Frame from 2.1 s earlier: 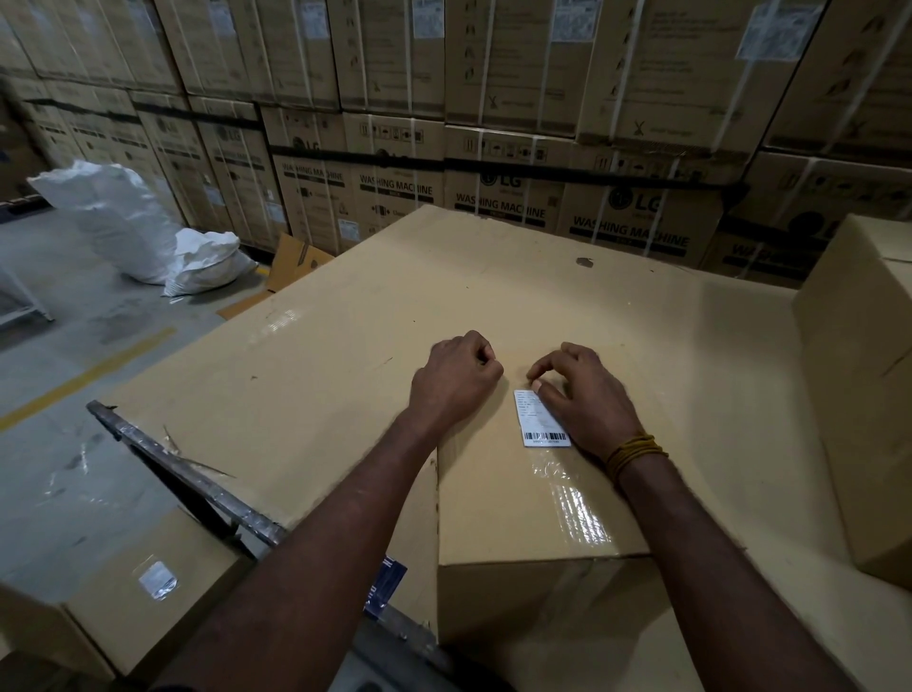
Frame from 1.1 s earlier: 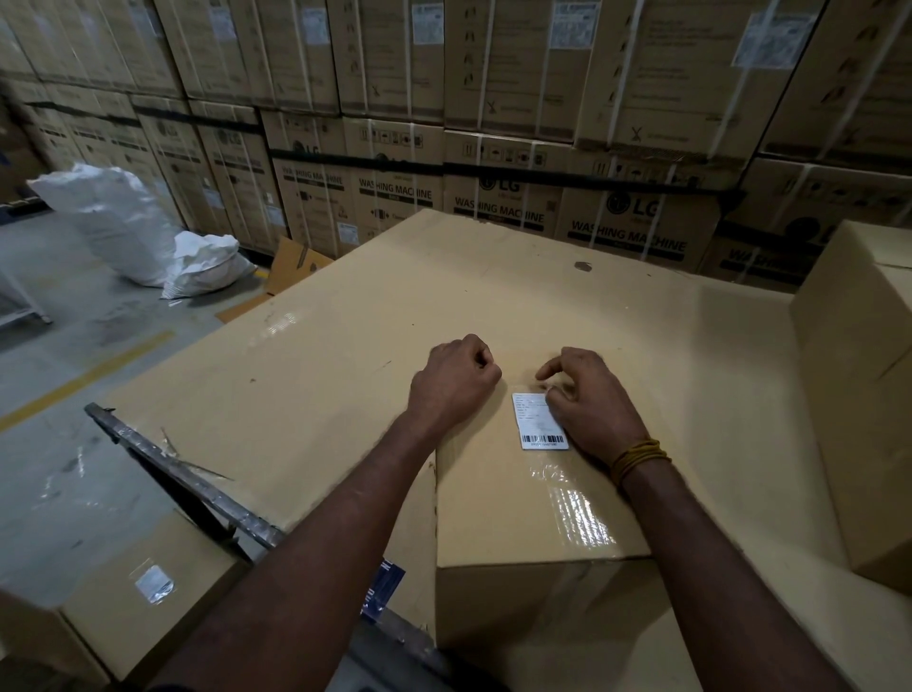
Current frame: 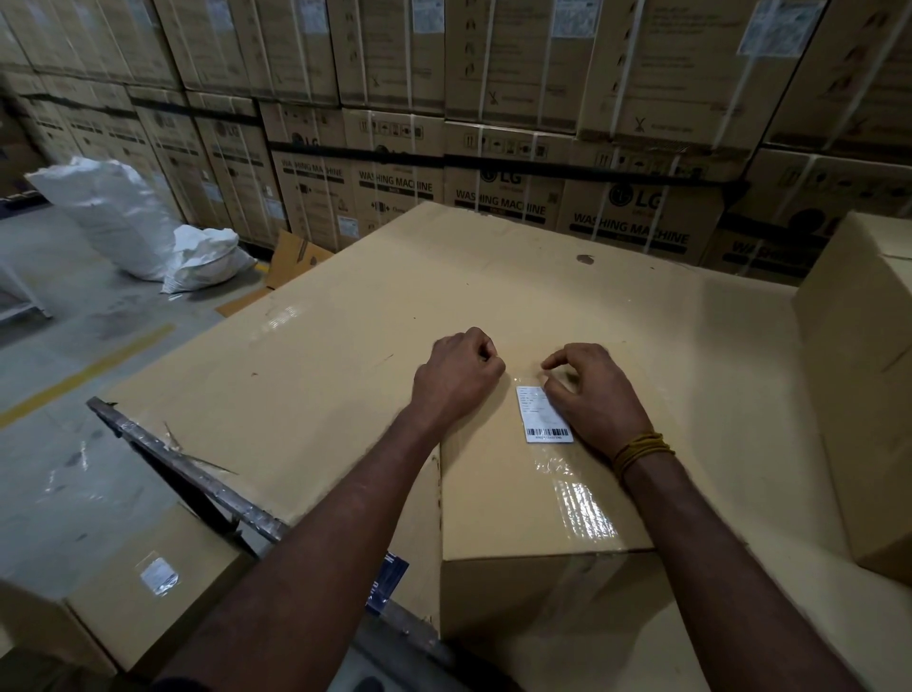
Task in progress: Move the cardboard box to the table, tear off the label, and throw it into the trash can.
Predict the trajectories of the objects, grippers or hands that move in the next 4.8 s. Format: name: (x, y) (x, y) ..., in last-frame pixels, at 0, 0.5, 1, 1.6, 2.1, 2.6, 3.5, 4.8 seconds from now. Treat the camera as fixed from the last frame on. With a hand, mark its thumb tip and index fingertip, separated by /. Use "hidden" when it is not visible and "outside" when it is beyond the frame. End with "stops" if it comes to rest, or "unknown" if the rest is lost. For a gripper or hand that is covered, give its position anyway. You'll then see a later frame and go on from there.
plain cardboard box: (544, 488) (544, 488) (544, 488) (544, 488) (544, 488) (544, 488) (573, 472) (576, 497)
white barcode label with blue back: (544, 415) (547, 413) (548, 404) (560, 404) (571, 402) (535, 362) (533, 298) (521, 322)
left hand: (490, 355)/(492, 356) (489, 356)/(492, 357) (511, 361)/(511, 383) (549, 426)/(539, 404) (565, 429)/(552, 431) (528, 381)/(530, 376) (520, 313)/(523, 318) (509, 332)/(533, 322)
right hand: (550, 381)/(544, 368) (558, 372)/(554, 373) (562, 355)/(560, 356) (579, 344)/(569, 327) (565, 384)/(552, 385) (574, 375)/(555, 386) (497, 472)/(527, 409) (491, 406)/(540, 367)

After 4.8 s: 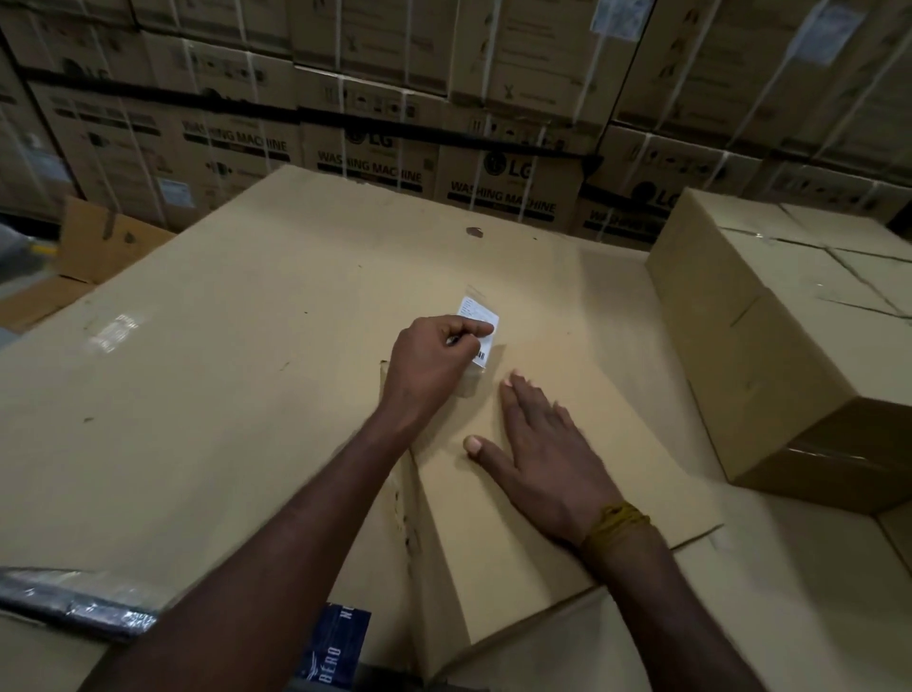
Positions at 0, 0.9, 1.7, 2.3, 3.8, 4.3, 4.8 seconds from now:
right hand: (471, 435)/(504, 375) (480, 463)/(496, 393) (481, 522)/(496, 426) (499, 555)/(507, 452) (479, 458)/(510, 394) (485, 500)/(495, 416) (515, 458)/(532, 393)

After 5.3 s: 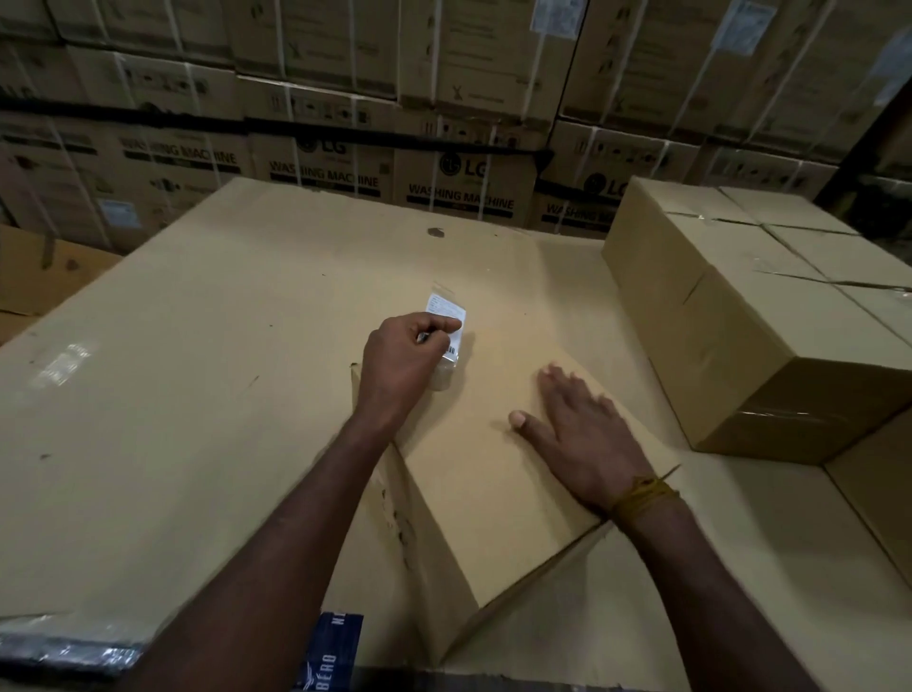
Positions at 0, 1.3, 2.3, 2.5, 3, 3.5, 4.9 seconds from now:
plain cardboard box: (499, 478) (493, 475) (607, 511) (706, 529) (826, 508) (844, 490) (828, 556)
white barcode label with blue back: (445, 325) (447, 328) (675, 441) (825, 475) outside outside outside
left hand: (434, 340)/(459, 324) (437, 342)/(463, 325) (662, 449)/(707, 438) (815, 480)/(858, 480) outside outside outside
right hand: (516, 413)/(542, 367) (518, 383)/(531, 354) (768, 492)/(776, 459) outside outside outside outside

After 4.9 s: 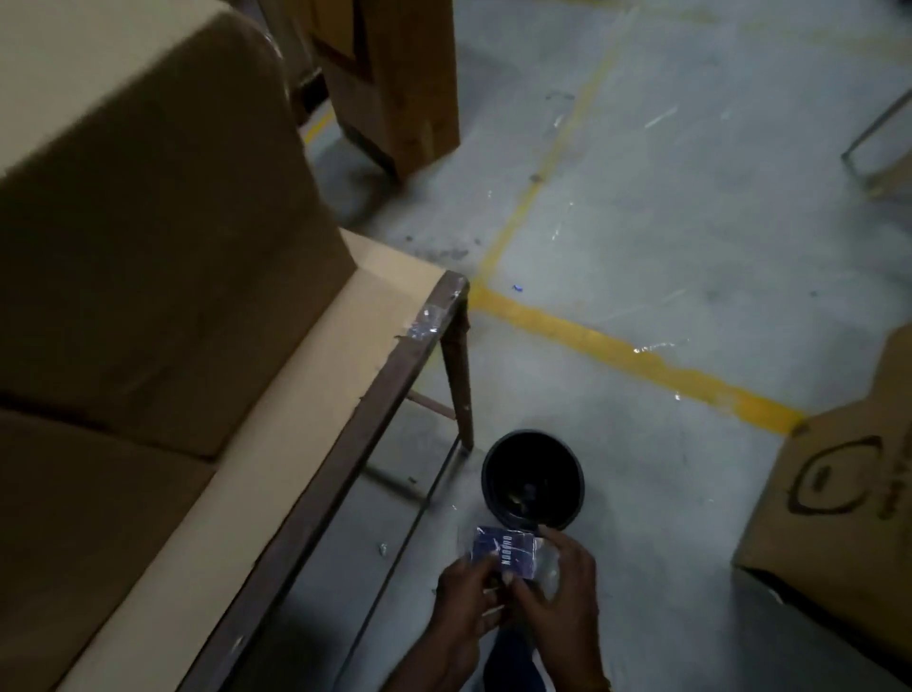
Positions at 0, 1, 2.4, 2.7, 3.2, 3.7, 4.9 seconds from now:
white barcode label with blue back: (504, 552) (529, 515) hidden hidden hidden hidden hidden
left hand: (498, 559)/(509, 561) (521, 508)/(526, 513) unknown
right hand: (512, 567)/(536, 534) (538, 514)/(534, 518) unknown

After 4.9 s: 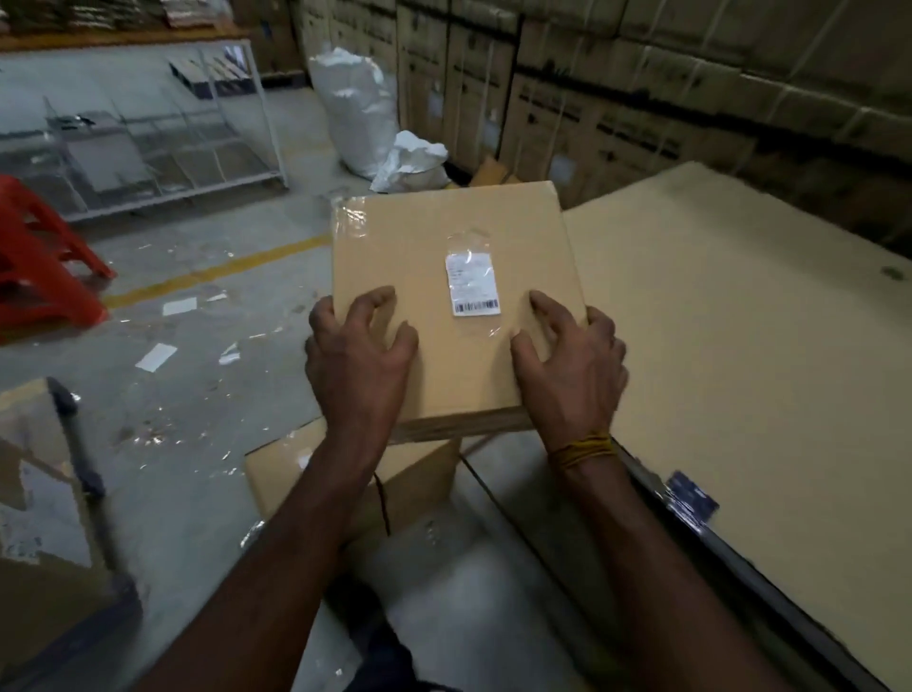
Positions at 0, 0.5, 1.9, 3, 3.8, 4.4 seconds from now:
taped cardboard box: (459, 307) outside outside stops
white barcode label: (473, 282) (473, 282) (473, 282) outside stops
left hand: (406, 323)/(385, 289) outside/(897, 408) outside outside stops
right hand: (521, 330)/(541, 290) outside outside outside outside outside

